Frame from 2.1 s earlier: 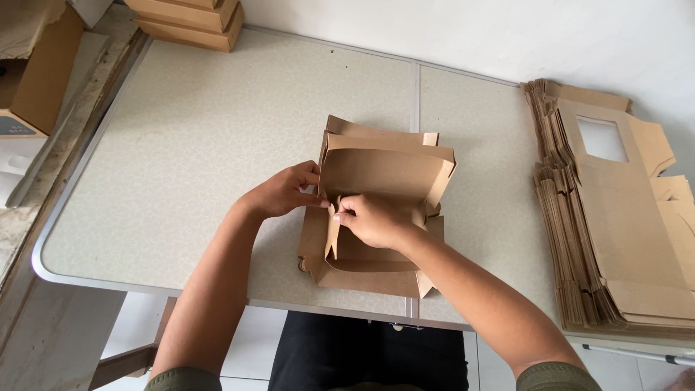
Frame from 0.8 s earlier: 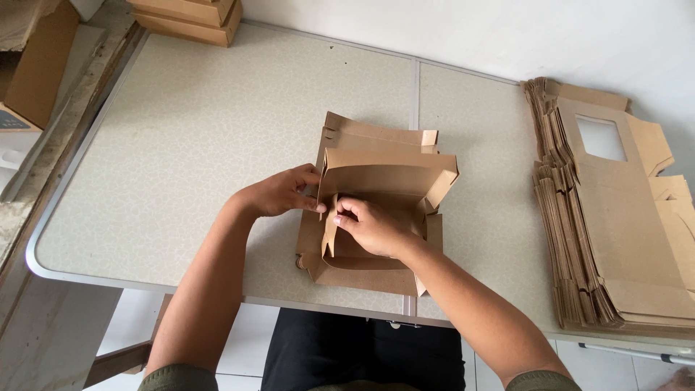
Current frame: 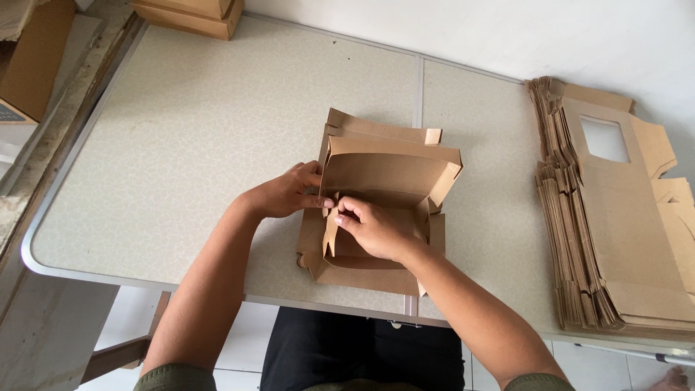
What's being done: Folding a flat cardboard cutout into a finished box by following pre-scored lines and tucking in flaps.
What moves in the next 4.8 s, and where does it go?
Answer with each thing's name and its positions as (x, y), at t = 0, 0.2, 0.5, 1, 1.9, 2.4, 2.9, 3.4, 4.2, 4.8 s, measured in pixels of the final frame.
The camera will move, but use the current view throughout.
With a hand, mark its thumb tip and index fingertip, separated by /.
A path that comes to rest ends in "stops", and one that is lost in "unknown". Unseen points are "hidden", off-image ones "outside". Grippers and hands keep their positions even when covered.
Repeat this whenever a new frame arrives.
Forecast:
left hand: (335, 204)/(340, 196) (329, 200)/(339, 196) (324, 208)/(341, 189) (330, 211)/(341, 198) (326, 210)/(341, 189) (328, 203)/(342, 199) (328, 203)/(336, 196) (327, 191)/(333, 178) (326, 202)/(347, 171) (339, 207)/(344, 193)
right hand: (341, 219)/(341, 223) (342, 220)/(340, 223) (342, 221)/(340, 224) (339, 221)/(339, 222) (330, 217)/(331, 211) (322, 215)/(327, 213) (366, 203)/(364, 192) (443, 189)/(440, 180) (431, 204)/(429, 182) (445, 191)/(429, 174)

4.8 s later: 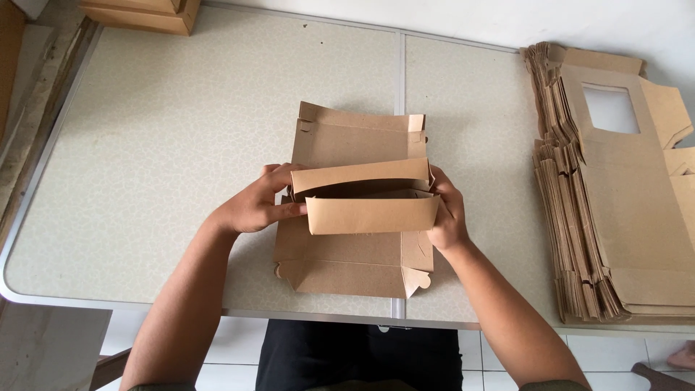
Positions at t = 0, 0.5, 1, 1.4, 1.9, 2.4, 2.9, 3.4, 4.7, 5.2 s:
left hand: (308, 213)/(315, 197) (314, 211)/(318, 197) (316, 221)/(312, 136) (319, 197)/(313, 150) (310, 196)/(313, 163) (309, 196)/(309, 168) (314, 195)/(304, 165) (313, 197)/(304, 165) (318, 196)/(313, 172) (334, 209)/(330, 175)
right hand: (425, 186)/(407, 168) (451, 217)/(426, 167) (432, 195)/(440, 169) (420, 207)/(448, 218) (434, 193)/(436, 228) (437, 202)/(433, 196) (435, 201)/(433, 185) (404, 201)/(424, 177) (391, 210)/(413, 182) (382, 216)/(408, 184)

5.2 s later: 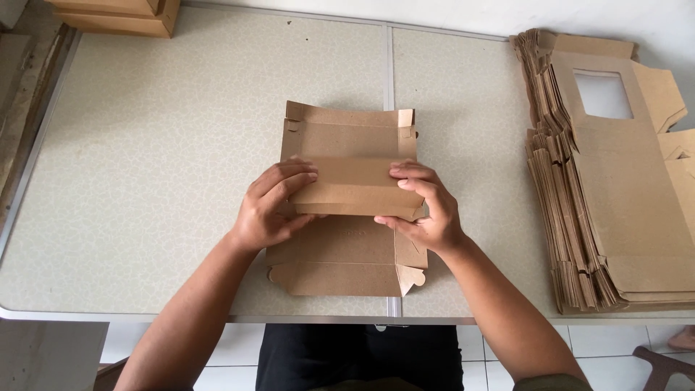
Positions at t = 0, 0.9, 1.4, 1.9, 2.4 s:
brown cardboard folding box: (354, 188) (350, 193) (350, 196) (353, 188) (247, 75)
left hand: (324, 212)/(318, 178) (342, 223)/(343, 206) (348, 231)/(354, 171) (312, 228)/(306, 144) (229, 144)/(231, 111)
right hand: (374, 217)/(398, 183) (363, 217)/(366, 211) (349, 226)/(356, 185) (384, 237)/(382, 162) (295, 138)/(301, 68)

